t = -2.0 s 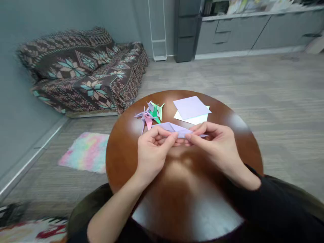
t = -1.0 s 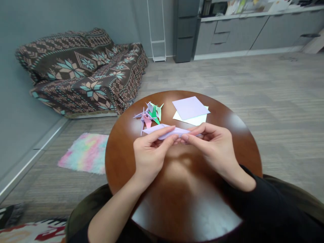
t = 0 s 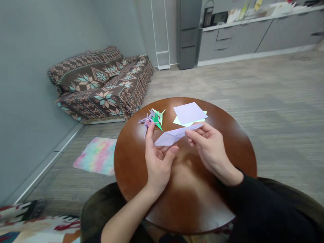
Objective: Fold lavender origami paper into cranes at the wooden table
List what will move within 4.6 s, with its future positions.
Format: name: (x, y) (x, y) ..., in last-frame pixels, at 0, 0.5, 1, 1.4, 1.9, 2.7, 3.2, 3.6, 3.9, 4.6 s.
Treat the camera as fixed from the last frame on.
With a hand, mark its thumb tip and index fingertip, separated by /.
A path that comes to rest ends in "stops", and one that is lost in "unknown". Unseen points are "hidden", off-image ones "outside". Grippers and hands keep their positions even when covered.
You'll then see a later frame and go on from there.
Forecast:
partly folded lavender origami paper: (176, 135) (177, 157) (166, 159) (171, 151) (177, 158) (180, 157) (179, 157) (179, 158) (179, 156) (179, 158)
left hand: (174, 144)/(152, 124) (192, 154)/(190, 158) (182, 157)/(181, 161) (182, 142)/(180, 145) (178, 141)/(174, 143) (180, 145)/(175, 143) (180, 144)/(174, 144) (172, 134)/(174, 143) (179, 140)/(175, 143) (176, 141)/(173, 141)
right hand: (185, 131)/(191, 129) (186, 145)/(188, 137) (179, 150)/(185, 148) (176, 140)/(179, 142) (173, 141)/(177, 146) (173, 147)/(178, 146) (173, 147)/(177, 148) (173, 145)/(176, 148) (174, 144)/(176, 146) (171, 146)/(174, 147)

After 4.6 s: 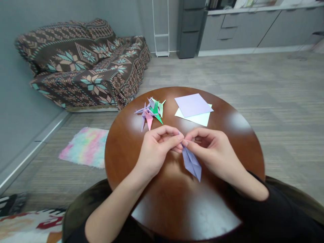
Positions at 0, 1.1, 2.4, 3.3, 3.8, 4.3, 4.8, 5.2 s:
partly folded lavender origami paper: (191, 161) (191, 154) (169, 132) (174, 128) (176, 132) (174, 129) (172, 130) (167, 126)
left hand: (188, 138)/(181, 138) (192, 137)/(183, 141) (161, 120)/(160, 123) (183, 130)/(182, 125) (183, 135)/(183, 134) (177, 131)/(179, 131) (183, 137)/(179, 132) (172, 129)/(163, 118)
right hand: (180, 144)/(184, 145) (183, 141)/(186, 145) (190, 141)/(189, 142) (190, 131)/(197, 130) (186, 139)/(191, 138) (185, 142)/(197, 137) (184, 142)/(198, 138) (191, 136)/(198, 132)

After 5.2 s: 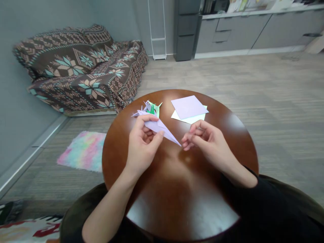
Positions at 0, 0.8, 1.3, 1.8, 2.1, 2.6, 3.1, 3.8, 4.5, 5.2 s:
partly folded lavender origami paper: (161, 129) (180, 131) (175, 139) (176, 144) (175, 145) (175, 145) (175, 144) (175, 135) (177, 158) (179, 127)
left hand: (166, 131)/(157, 122) (167, 128)/(170, 125) (174, 135)/(173, 136) (177, 137)/(175, 141) (175, 135)/(173, 143) (173, 136)/(174, 142) (175, 137)/(172, 140) (172, 130)/(173, 133) (187, 150)/(185, 159) (148, 118)/(164, 122)
right hand: (184, 138)/(191, 134) (187, 130)/(191, 129) (182, 136)/(180, 140) (180, 140)/(179, 148) (178, 141)/(178, 147) (178, 141)/(176, 150) (184, 143)/(183, 148) (180, 136)/(183, 140) (179, 139)/(183, 143) (198, 119)/(201, 122)

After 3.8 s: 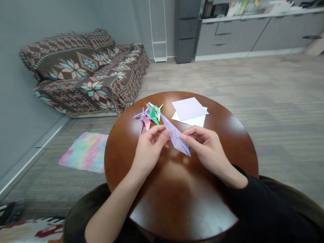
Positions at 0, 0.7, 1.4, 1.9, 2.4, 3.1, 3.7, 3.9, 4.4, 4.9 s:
partly folded lavender origami paper: (176, 136) (178, 158) (180, 128) (163, 134) (180, 135) (181, 128) (177, 133) (176, 134) stops
left hand: (173, 131)/(174, 134) (187, 150)/(186, 160) (150, 120)/(166, 124) (172, 133)/(171, 135) (179, 140)/(173, 139) (173, 134)/(160, 116) (177, 140)/(180, 138) (179, 140)/(180, 140) (180, 140)/(178, 140) (178, 142)/(178, 143)
right hand: (181, 137)/(184, 141) (179, 140)/(183, 144) (198, 120)/(202, 124) (176, 142)/(176, 151) (190, 129)/(188, 133) (192, 127)/(194, 128) (185, 143)/(183, 137) (182, 143)/(184, 143) (182, 144)/(188, 146) (181, 145)/(187, 152)

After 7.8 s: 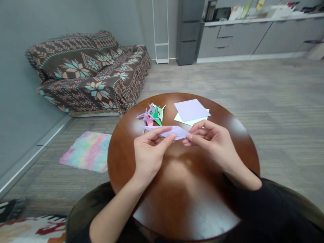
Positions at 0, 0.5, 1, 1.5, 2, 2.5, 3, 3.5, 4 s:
partly folded lavender origami paper: (174, 133) (170, 126) (169, 127) (164, 125) (167, 127) (168, 128) (189, 131) (183, 143) (182, 147)
left hand: (176, 135)/(171, 128) (175, 134)/(161, 117) (182, 137)/(178, 146) (179, 134)/(178, 137) (181, 138)/(181, 143) (179, 137)/(178, 142) (184, 138)/(186, 141) (186, 147)/(183, 148) (182, 138)/(177, 144)
right hand: (186, 135)/(193, 134) (181, 140)/(184, 147) (180, 140)/(183, 147) (184, 143)/(187, 145) (183, 146)/(184, 149) (187, 135)/(183, 146) (186, 134)/(188, 137) (189, 141)/(190, 143) (180, 143)/(183, 148)

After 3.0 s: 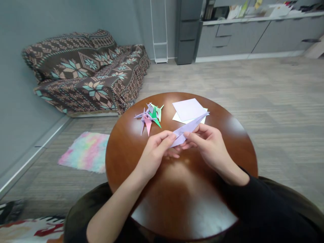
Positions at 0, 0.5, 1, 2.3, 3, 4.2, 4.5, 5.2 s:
partly folded lavender origami paper: (186, 131) (180, 143) (179, 147) (180, 152) (178, 148) (173, 146) (172, 148) (173, 138)
left hand: (181, 138)/(183, 141) (183, 147)/(180, 148) (179, 138)/(174, 144) (180, 139)/(176, 145) (181, 141)/(175, 145) (170, 136)/(162, 141) (164, 130)/(157, 136) (172, 132)/(170, 138)
right hand: (183, 134)/(186, 137) (186, 141)/(187, 143) (177, 143)/(180, 148) (176, 144)/(179, 148) (179, 145)/(180, 148) (174, 144)/(177, 148) (174, 146)/(178, 150) (183, 138)/(182, 139)

